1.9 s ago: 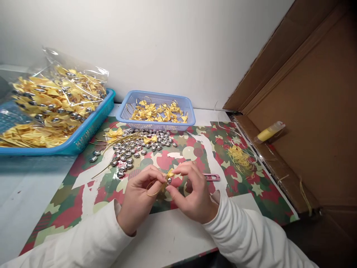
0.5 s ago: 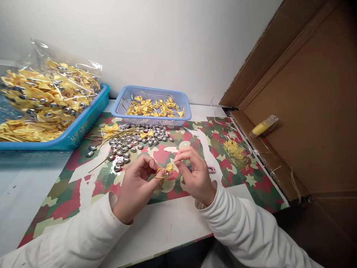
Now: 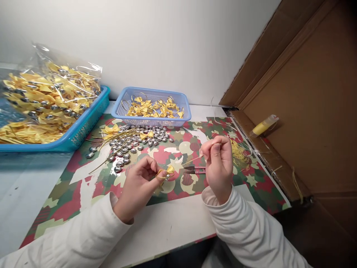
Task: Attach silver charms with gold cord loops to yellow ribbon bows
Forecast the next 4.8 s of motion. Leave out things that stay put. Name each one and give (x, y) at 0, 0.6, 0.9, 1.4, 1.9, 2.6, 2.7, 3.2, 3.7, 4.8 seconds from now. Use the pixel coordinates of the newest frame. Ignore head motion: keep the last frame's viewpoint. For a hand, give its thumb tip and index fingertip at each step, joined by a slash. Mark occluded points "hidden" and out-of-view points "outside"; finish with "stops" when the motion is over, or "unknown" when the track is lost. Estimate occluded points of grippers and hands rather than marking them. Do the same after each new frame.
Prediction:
yellow ribbon bow with silver charm and gold cord: (170, 173) (172, 176) (171, 175) (168, 175) (168, 174) (170, 180) (170, 179) (168, 175) (166, 172) (165, 173)
left hand: (167, 170)/(153, 174) (171, 175)/(160, 175) (171, 175)/(161, 175) (170, 174)/(163, 176) (167, 172)/(162, 177) (167, 182)/(158, 183) (167, 182)/(159, 184) (163, 176)/(158, 181) (161, 176)/(159, 180) (165, 172)/(159, 175)
right hand: (216, 142)/(212, 149) (206, 140)/(208, 141) (201, 141)/(202, 142) (183, 168)/(176, 170) (183, 173)/(179, 176) (177, 166)/(184, 180) (176, 166)/(185, 179) (176, 169)/(175, 173) (173, 175)/(166, 168) (173, 167)/(174, 174)

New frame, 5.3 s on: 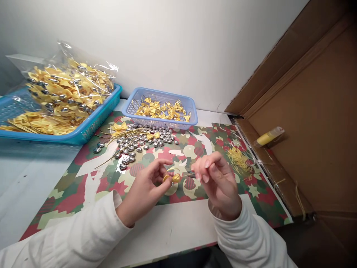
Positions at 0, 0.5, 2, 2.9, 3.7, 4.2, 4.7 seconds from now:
yellow ribbon bow with silver charm and gold cord: (173, 179) (174, 183) (169, 180) (169, 180) (167, 180) (166, 180) (165, 182)
left hand: (173, 176)/(173, 165) (168, 181)/(168, 190) (168, 181)/(166, 188) (164, 180)/(159, 187) (163, 179)/(162, 184) (162, 181)/(159, 186) (162, 179)/(159, 185)
right hand: (210, 162)/(206, 169) (190, 160)/(187, 165) (188, 163)/(187, 168) (178, 177)/(184, 186) (171, 183)/(173, 191) stops

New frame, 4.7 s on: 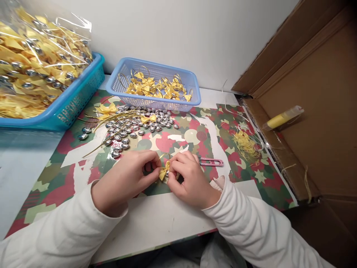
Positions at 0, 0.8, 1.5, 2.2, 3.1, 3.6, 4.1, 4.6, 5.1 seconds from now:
yellow ribbon bow with silver charm and gold cord: (165, 170) (164, 169) (166, 168) (168, 162) (169, 158) (169, 158) (169, 161) stops
left hand: (161, 167)/(158, 174) (159, 169)/(155, 177) (163, 167)/(157, 177) (167, 161)/(162, 170) (166, 157)/(161, 168) (165, 157)/(162, 168) (158, 157)/(156, 170) stops
right hand: (171, 172)/(172, 179) (171, 174)/(175, 181) (172, 172)/(174, 179) (174, 169)/(175, 177) (178, 166)/(178, 176) (177, 165)/(177, 176) (159, 178)/(168, 183) (164, 171)/(171, 179) (163, 172)/(170, 181)

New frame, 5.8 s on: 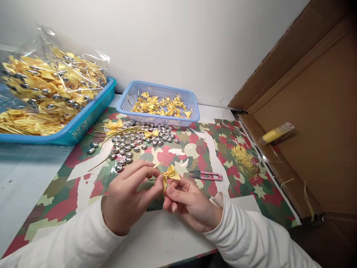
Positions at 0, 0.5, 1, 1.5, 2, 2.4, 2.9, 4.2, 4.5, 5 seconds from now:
yellow ribbon bow with silver charm and gold cord: (170, 175) (171, 175) (171, 175) (172, 177) (171, 180) (172, 180) (168, 176) (169, 185) (172, 184) (173, 182)
left hand: (159, 174)/(158, 184) (159, 176)/(160, 182) (160, 173)/(163, 174) (165, 174)/(163, 182) (170, 179)/(164, 186) (171, 176)/(165, 187) (167, 174)/(160, 183) (169, 180)/(167, 185) stops
right hand: (166, 188)/(170, 195) (166, 189)/(168, 199) (168, 185)/(171, 193) (163, 188)/(163, 189) (160, 191)/(162, 191) (160, 191)/(166, 194) (174, 181)/(177, 176) (174, 177)/(172, 182) (176, 179)/(176, 185) (175, 181)/(176, 182)

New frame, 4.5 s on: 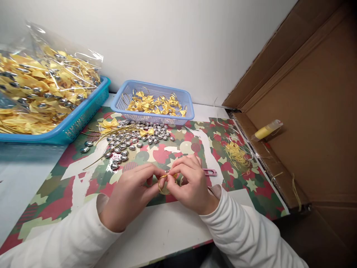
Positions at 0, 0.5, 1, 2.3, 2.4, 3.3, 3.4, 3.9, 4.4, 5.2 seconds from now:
yellow ribbon bow with silver charm and gold cord: (167, 179) (168, 178) (165, 184) (168, 179) (168, 180) (166, 182) (166, 183) (166, 183) (155, 181) (163, 175)
left hand: (166, 178)/(164, 184) (163, 178)/(163, 182) (164, 179)/(164, 184) (165, 180)/(162, 187) (165, 181)/(161, 188) (166, 179)/(160, 188) (165, 179)/(163, 185) (172, 185)/(174, 182) (161, 164)/(163, 168) (171, 174)/(174, 168)
right hand: (171, 175)/(171, 181) (170, 177)/(171, 178) (170, 177)/(170, 182) (190, 151)/(190, 157) (194, 148)/(195, 153) (203, 148)/(204, 151) (202, 150)/(202, 154) (189, 164)/(188, 167) (173, 167)/(175, 173) (174, 167)/(174, 175)

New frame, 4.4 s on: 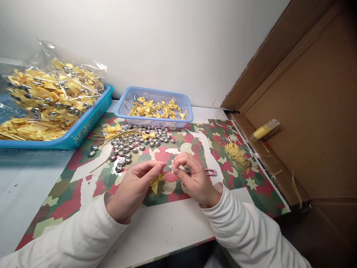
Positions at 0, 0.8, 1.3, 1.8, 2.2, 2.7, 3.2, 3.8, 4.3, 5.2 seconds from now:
yellow ribbon bow with silver charm and gold cord: (158, 181) (165, 175) (163, 181) (167, 179) (166, 180) (163, 180) (163, 179) (162, 180) (163, 182) (167, 185)
left hand: (163, 165)/(165, 169) (172, 174)/(175, 169) (168, 169)/(170, 175) (168, 172)/(167, 179) (167, 170)/(165, 182) (166, 168)/(165, 180) (165, 168)/(163, 180) (162, 167)/(156, 179) (162, 170)/(155, 185) (164, 176)/(156, 192)
right hand: (174, 167)/(176, 173) (176, 167)/(176, 174) (169, 172)/(165, 169) (173, 169)/(176, 174) (173, 167)/(174, 172) (172, 166)/(172, 171) (171, 168)/(171, 173) (170, 169)/(171, 174) (169, 171)/(170, 175) (167, 171)/(171, 177)

